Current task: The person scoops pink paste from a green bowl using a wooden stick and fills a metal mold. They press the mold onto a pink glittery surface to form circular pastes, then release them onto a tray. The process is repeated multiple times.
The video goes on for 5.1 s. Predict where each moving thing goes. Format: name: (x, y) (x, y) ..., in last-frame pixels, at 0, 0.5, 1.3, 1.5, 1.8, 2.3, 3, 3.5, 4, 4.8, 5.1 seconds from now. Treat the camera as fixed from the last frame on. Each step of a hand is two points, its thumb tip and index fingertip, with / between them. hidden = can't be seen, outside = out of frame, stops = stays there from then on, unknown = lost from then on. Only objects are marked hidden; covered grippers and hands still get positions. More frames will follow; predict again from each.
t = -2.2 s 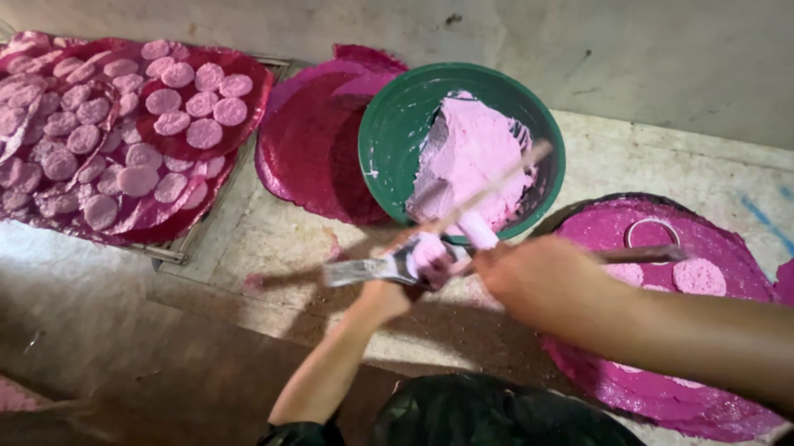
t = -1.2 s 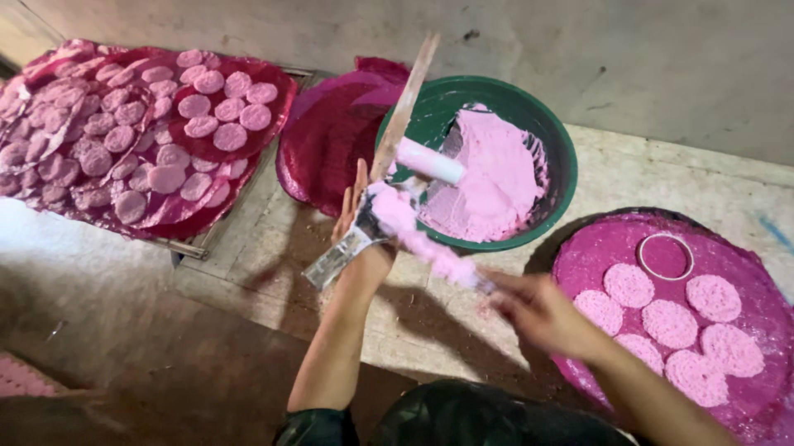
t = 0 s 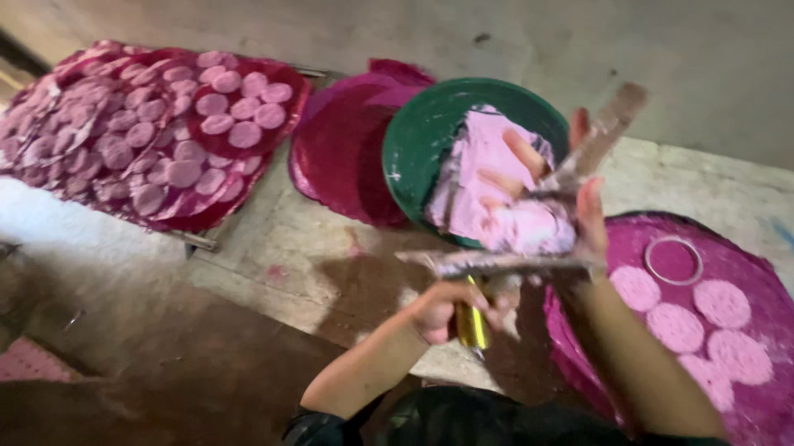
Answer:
metal press mold with brass barrel: (478, 270) (649, 418) outside outside outside (750, 359) (693, 343) (670, 344) (659, 326) (661, 311) (757, 337)
wooden press handle with white plunger: (546, 204) (732, 437) outside outside outside outside (745, 334) (705, 335) (690, 320) (702, 316) outside
white plastic ring: (674, 260) (674, 260) (674, 260) (654, 283) (621, 317) (643, 338) (648, 345) stops
round pink mesh sheet with paste discs: (676, 327) (676, 327) (686, 347) (692, 355) (700, 361) (732, 358) stops
round tray stacked with pink mesh sheets: (670, 330) (670, 330) (680, 351) (686, 359) (691, 366) (726, 359) stops
left hand: (478, 298)/(498, 285) (648, 443)/(671, 424) (583, 270)/(579, 262) (565, 305)/(552, 290) (577, 306)/(548, 279) (631, 374)/(632, 301) (631, 242)/(652, 249) (594, 251)/(614, 258) (589, 232)/(609, 242) (618, 223)/(641, 231) (658, 346)/(644, 294)
right hand: (602, 191)/(577, 126) (718, 443)/(757, 392) outside outside outside outside/(788, 437) outside/(752, 401) (744, 357)/(753, 416) (725, 351)/(704, 376) (730, 343)/(705, 362) outside/(779, 380)

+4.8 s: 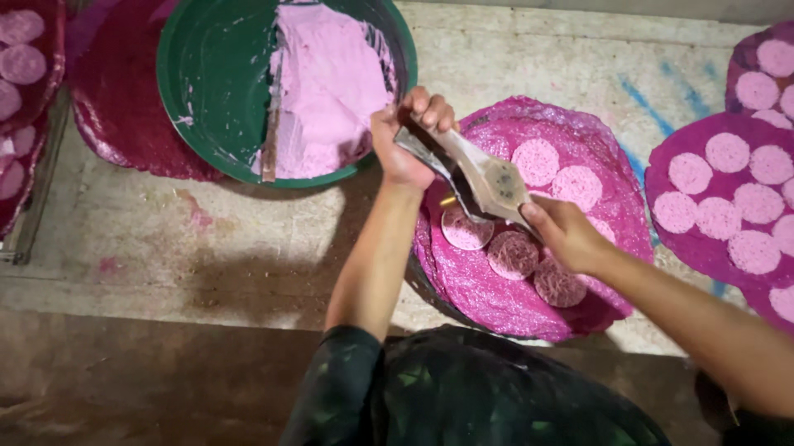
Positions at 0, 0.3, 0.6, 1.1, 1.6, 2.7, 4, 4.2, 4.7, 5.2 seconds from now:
metal press mold with brass barrel: (464, 192) (538, 196) (611, 223) (639, 228) (628, 231) (638, 244) (529, 205) (481, 251) (448, 231) (446, 212)
wooden press handle with white plunger: (499, 186) (590, 212) (664, 232) (687, 247) (678, 248) (686, 263) (571, 207) (504, 224) (458, 203) (460, 189)
white plastic ring: (468, 225) (468, 225) (472, 223) (474, 223) (471, 226) (476, 279) (454, 234) (449, 240) stops
left hand: (394, 109)/(419, 112) (472, 225)/(458, 172) (467, 255)/(471, 194) (468, 254)/(472, 196) (484, 252)/(492, 212) (475, 311)/(466, 244) (459, 244)/(423, 187) (395, 175)/(423, 156) (354, 172)/(367, 183) (363, 156)/(374, 166)
right hand: (529, 202)/(522, 221) (610, 256)/(562, 230) (669, 286)/(610, 243) (695, 300)/(625, 256) (684, 300)/(617, 258) (694, 312)/(627, 270) (602, 238)/(553, 255) (549, 232)/(539, 273) (494, 210)/(510, 237) (493, 199)/(506, 208)

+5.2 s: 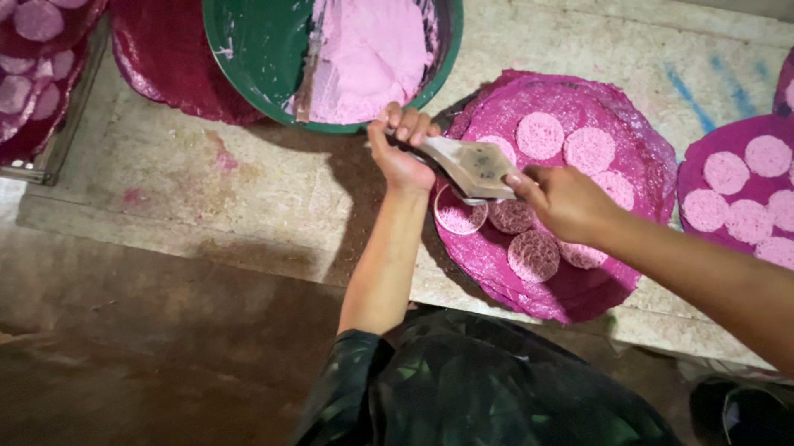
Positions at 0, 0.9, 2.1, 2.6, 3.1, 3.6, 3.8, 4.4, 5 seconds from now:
metal press mold with brass barrel: (462, 188) (463, 181) (604, 173) (349, 242) (332, 229) (338, 213) stops
wooden press handle with white plunger: (479, 166) (483, 161) (637, 170) (350, 256) (336, 245) (324, 228) stops
white plastic ring: (460, 208) (460, 208) (457, 208) (279, 233) (267, 235) stops
round pink mesh sheet with paste discs: (556, 193) (556, 193) (556, 193) (556, 193) (556, 193) (521, 208) (521, 208) (543, 202) outside
left hand: (383, 114)/(394, 127) (392, 103)/(400, 120) (462, 241)/(437, 173) (295, 251)/(243, 222) (334, 208)/(335, 187) (425, 180)/(429, 154) (432, 175)/(430, 156) (491, 150)/(487, 146) (766, 37)/(761, 31)
right hand: (511, 176)/(523, 190) (514, 170)/(521, 188) (655, 221)/(596, 228) (379, 284)/(396, 256) (372, 282)/(367, 256) (607, 227)/(630, 221) (615, 223)/(626, 221) (641, 209)/(642, 204) outside

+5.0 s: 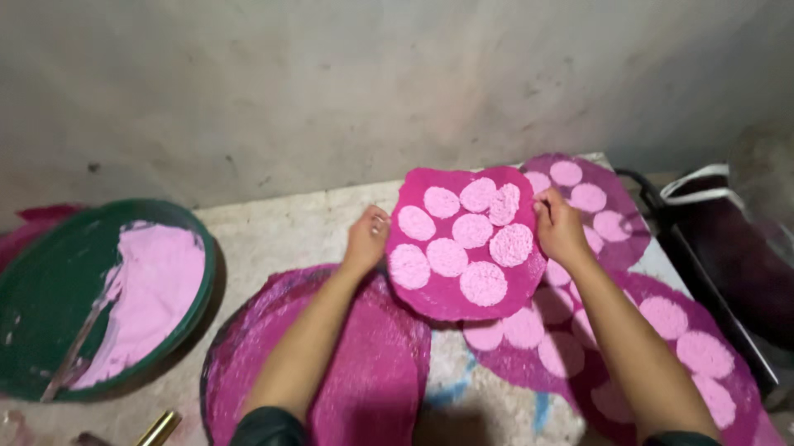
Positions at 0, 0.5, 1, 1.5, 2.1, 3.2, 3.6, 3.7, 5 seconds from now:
metal press mold with brass barrel: (146, 439) (146, 439) (146, 439) outside (380, 349) outside outside outside outside
wooden press handle with white plunger: outside outside outside outside (418, 346) (302, 443) (213, 366) (206, 381) (176, 376)
white plastic ring: outside outside outside outside (261, 411) (280, 420) stops
round pink mesh sheet with paste discs: (465, 243) (457, 221) stops
left hand: (386, 225)/(384, 222) (302, 302)/(291, 286) outside outside outside/(209, 430) outside outside outside outside
right hand: (535, 207)/(534, 202) (521, 270)/(525, 258) (273, 390)/(269, 380) outside (336, 441)/(339, 429) outside/(205, 432) outside outside outside

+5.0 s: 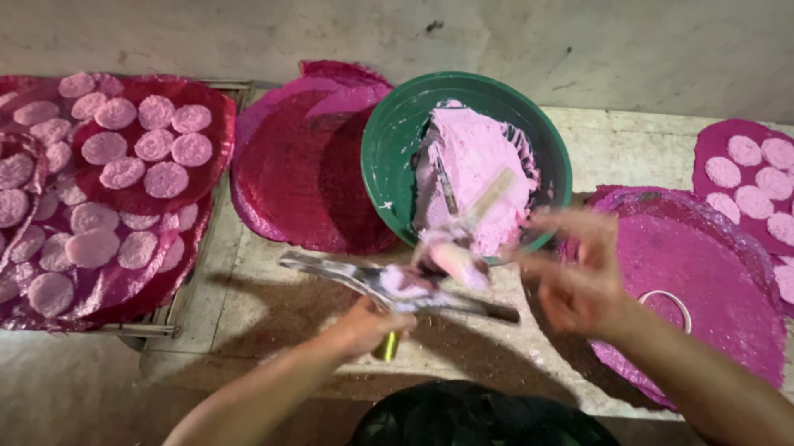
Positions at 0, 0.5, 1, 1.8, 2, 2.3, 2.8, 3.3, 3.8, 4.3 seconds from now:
metal press mold with brass barrel: (397, 291) (345, 206) (381, 208) (357, 196) (387, 240) (391, 260) (335, 224) (355, 210) (370, 240) (375, 256)
wooden press handle with white plunger: (447, 248) (339, 134) (374, 143) (382, 127) (436, 187) (435, 214) (333, 142) (349, 135) (397, 165) (409, 205)
flat wooden spatula stick: (444, 183) (469, 170) (448, 153) (512, 193) (523, 216) (520, 262) (402, 261) (419, 264) (490, 243) (587, 265)
left hand: (409, 320)/(406, 297) (376, 207)/(373, 198) (409, 197)/(406, 193) (388, 188)/(378, 170) (413, 246)/(397, 183) (416, 264)/(417, 233) (344, 211)/(324, 179) (357, 210)/(349, 180) (380, 213)/(342, 168) (394, 269)/(378, 214)
right hand: (545, 258)/(512, 259) (487, 183)/(484, 172) (454, 180)/(470, 157) (558, 201)/(526, 199) (523, 218)/(506, 217) (465, 279)/(439, 255) (430, 284)/(415, 248) (442, 289)/(433, 256) (503, 248)/(492, 235) (505, 282)/(488, 259)

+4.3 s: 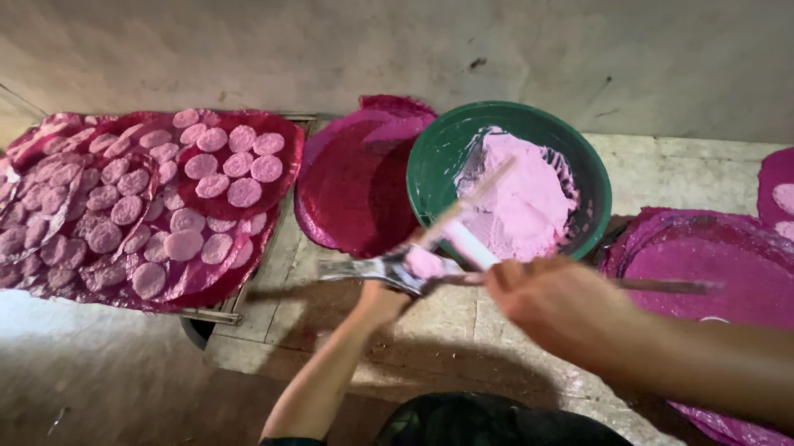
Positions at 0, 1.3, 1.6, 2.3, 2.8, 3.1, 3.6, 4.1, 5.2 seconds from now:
metal press mold with brass barrel: (412, 270) (417, 272) (376, 246) (393, 227) (375, 249) (373, 251) (371, 232) (490, 335) outside
wooden press handle with white plunger: (447, 225) (457, 220) (395, 175) (399, 158) (429, 198) (419, 184) (389, 165) (648, 323) outside
flat wooden spatula stick: (608, 284) (537, 301) (467, 238) (449, 266) (519, 198) (500, 207) (519, 218) (464, 215) (464, 215)
white plastic ring: (715, 326) (715, 326) (715, 326) (715, 326) (715, 326) (715, 326) (715, 326) (715, 326) (723, 350)
left hand: (428, 281)/(418, 230) (429, 272)/(423, 218) (399, 228)/(389, 214) (406, 214)/(391, 192) (386, 279)/(392, 256) (391, 279)/(400, 249) (396, 252)/(401, 226) (509, 367)/(516, 336) (695, 341)/(684, 325)
right hand: (530, 296)/(515, 275) (469, 294)/(465, 281) (494, 265)/(477, 228) (468, 288)/(460, 258) (545, 229)/(528, 195) (526, 231)/(505, 200) (528, 220)/(518, 209) (656, 323)/(680, 256) outside

